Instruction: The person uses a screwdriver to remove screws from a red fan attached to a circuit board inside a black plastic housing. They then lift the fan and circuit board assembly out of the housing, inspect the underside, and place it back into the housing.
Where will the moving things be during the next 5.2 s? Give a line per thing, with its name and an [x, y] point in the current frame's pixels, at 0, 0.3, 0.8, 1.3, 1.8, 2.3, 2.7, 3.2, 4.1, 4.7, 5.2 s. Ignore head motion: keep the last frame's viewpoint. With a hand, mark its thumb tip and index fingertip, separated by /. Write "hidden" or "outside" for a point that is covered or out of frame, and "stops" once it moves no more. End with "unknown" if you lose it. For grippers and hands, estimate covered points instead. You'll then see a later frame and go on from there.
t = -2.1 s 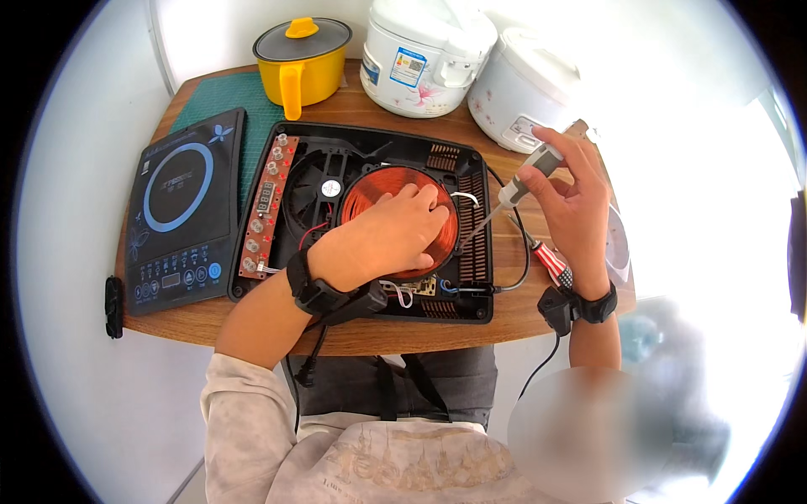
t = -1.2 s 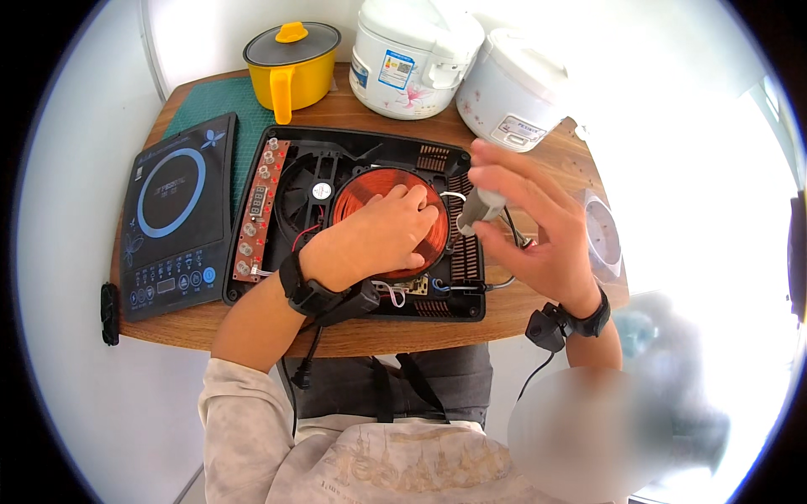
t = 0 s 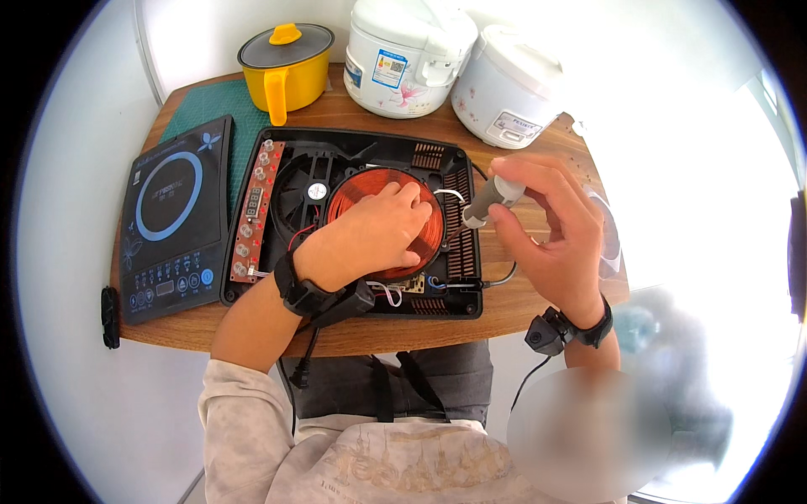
gray-handled screwdriver: [485, 204] [497, 203] [524, 187] [515, 187] [512, 185] [513, 185] [509, 185] [503, 174] [474, 189] [469, 207] [477, 202]
right hand: [488, 209]/[495, 171] [487, 219]/[512, 163] [528, 162]/[545, 142] [516, 164]/[537, 137] [511, 163]/[534, 135] [513, 163]/[537, 133] [508, 166]/[533, 133] [487, 167]/[530, 130] [468, 204]/[472, 144] [469, 226]/[470, 173] [487, 203]/[488, 169]

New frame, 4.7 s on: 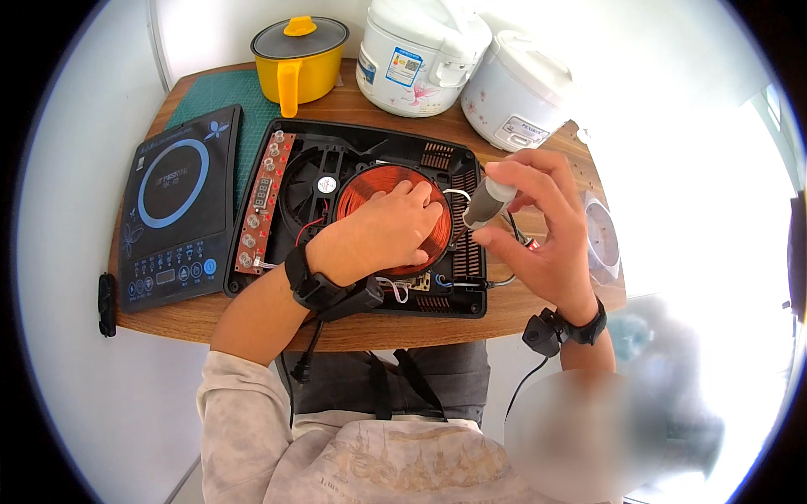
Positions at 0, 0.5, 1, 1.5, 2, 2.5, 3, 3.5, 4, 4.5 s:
gray-handled screwdriver: [483, 208] [490, 204] [507, 209] [510, 211] [508, 232] [512, 228] [539, 193] [523, 192] [523, 192] [517, 186]
right hand: [480, 226]/[486, 174] [499, 205]/[503, 171] [496, 215]/[517, 168] [499, 225]/[515, 172] [502, 250]/[514, 208] [501, 245]/[527, 193] [547, 178]/[568, 146] [529, 177]/[546, 147] [529, 178]/[547, 147] [517, 180]/[535, 141]

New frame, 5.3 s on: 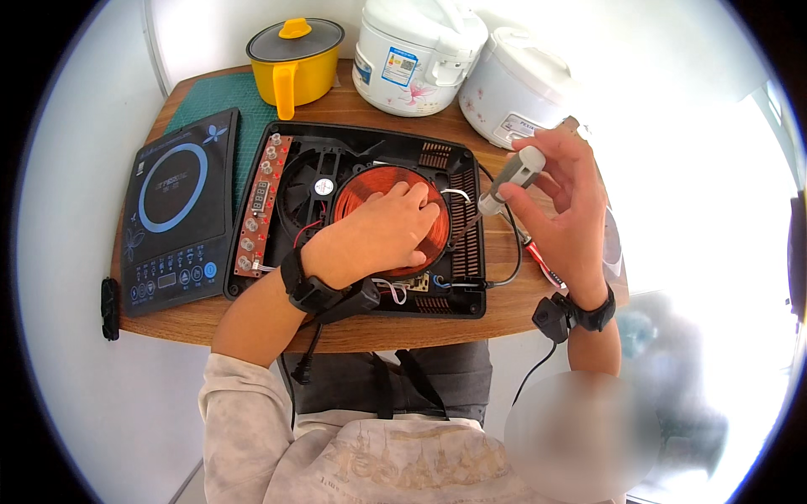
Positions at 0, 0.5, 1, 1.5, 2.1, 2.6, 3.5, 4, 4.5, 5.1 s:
gray-handled screwdriver: [503, 188] [487, 213] [496, 206] [498, 209] [526, 210] [525, 212] [519, 200] [508, 202] [500, 197] [501, 205]
left hand: [415, 257]/[423, 216] [417, 258]/[423, 216] [417, 257]/[422, 217] [416, 257]/[423, 216] [418, 258]/[444, 224] [418, 258]/[444, 232] stops
right hand: [505, 187]/[530, 133] [493, 223]/[507, 180] [501, 212]/[520, 170] [506, 216]/[518, 176] [531, 208]/[562, 166] [529, 206]/[557, 162] [516, 192]/[543, 147] [501, 201]/[536, 161] [504, 202]/[519, 153] [497, 210]/[522, 176]

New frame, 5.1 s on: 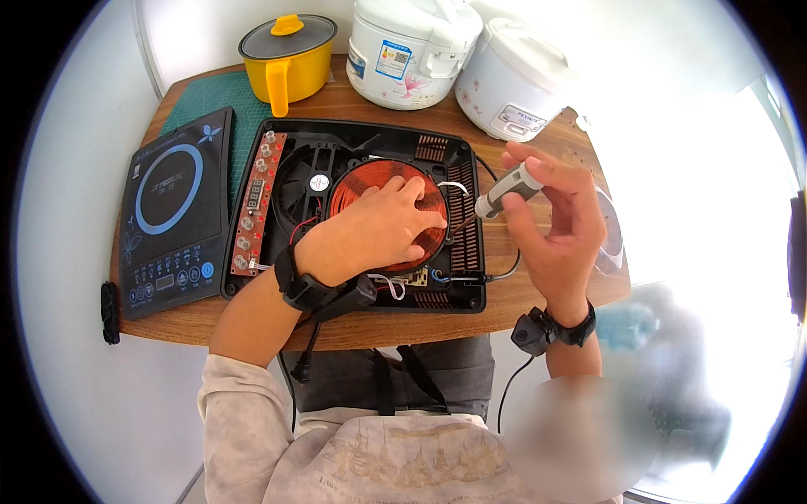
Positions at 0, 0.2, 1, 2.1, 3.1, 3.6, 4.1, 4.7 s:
gray-handled screwdriver: [499, 197] [503, 198] [529, 183] [511, 175] [494, 203] [503, 204] [508, 200] [523, 198]
right hand: [495, 201]/[520, 167] [500, 200]/[530, 171] [530, 179]/[563, 126] [507, 171]/[530, 125] [500, 218]/[515, 175] [512, 207]/[527, 172] [498, 215]/[530, 160] [528, 200]/[560, 144]

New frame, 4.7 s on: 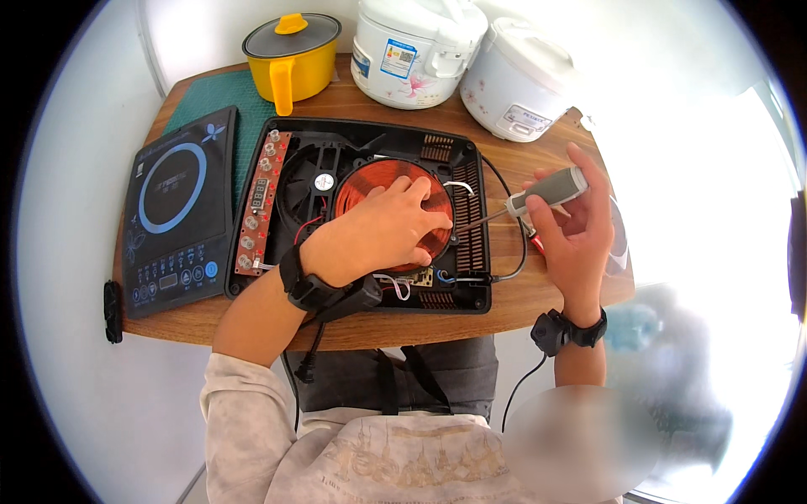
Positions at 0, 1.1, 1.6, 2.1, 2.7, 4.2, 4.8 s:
gray-handled screwdriver: [530, 199] [529, 192] [528, 190] [530, 189] [517, 167] [525, 219] [570, 233]
right hand: [534, 201]/[566, 145] [526, 176]/[559, 144] [524, 174]/[556, 140] [524, 171]/[556, 138] [499, 155]/[530, 121] [531, 228]/[544, 185] [565, 238]/[594, 233]

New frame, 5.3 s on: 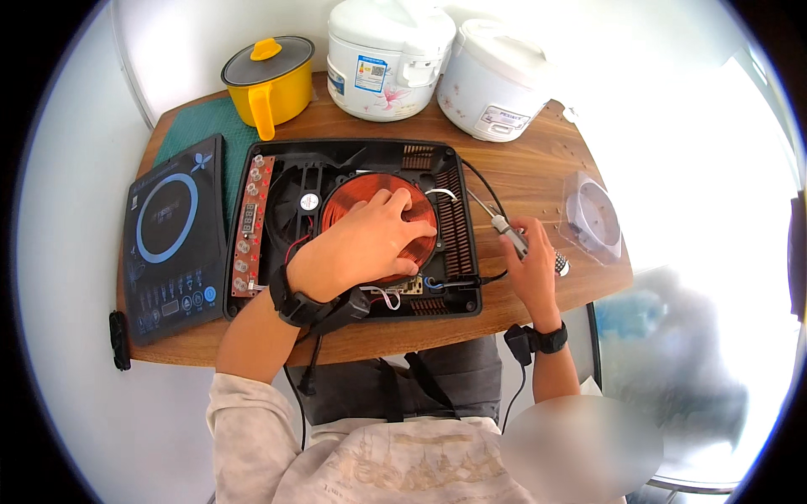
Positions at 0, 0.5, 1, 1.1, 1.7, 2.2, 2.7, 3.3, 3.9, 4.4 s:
gray-handled screwdriver: [503, 228] [485, 228] [482, 227] [485, 225] [514, 289] [511, 286] [525, 282] [511, 280] [506, 288] [516, 283]
right hand: [503, 239]/[513, 224] [501, 243]/[507, 232] [480, 242]/[486, 218] [481, 240]/[487, 215] [520, 297]/[515, 273] [513, 302]/[506, 284] [527, 297]/[517, 279] [518, 297]/[508, 277] [508, 309]/[499, 293] [514, 295]/[513, 274]

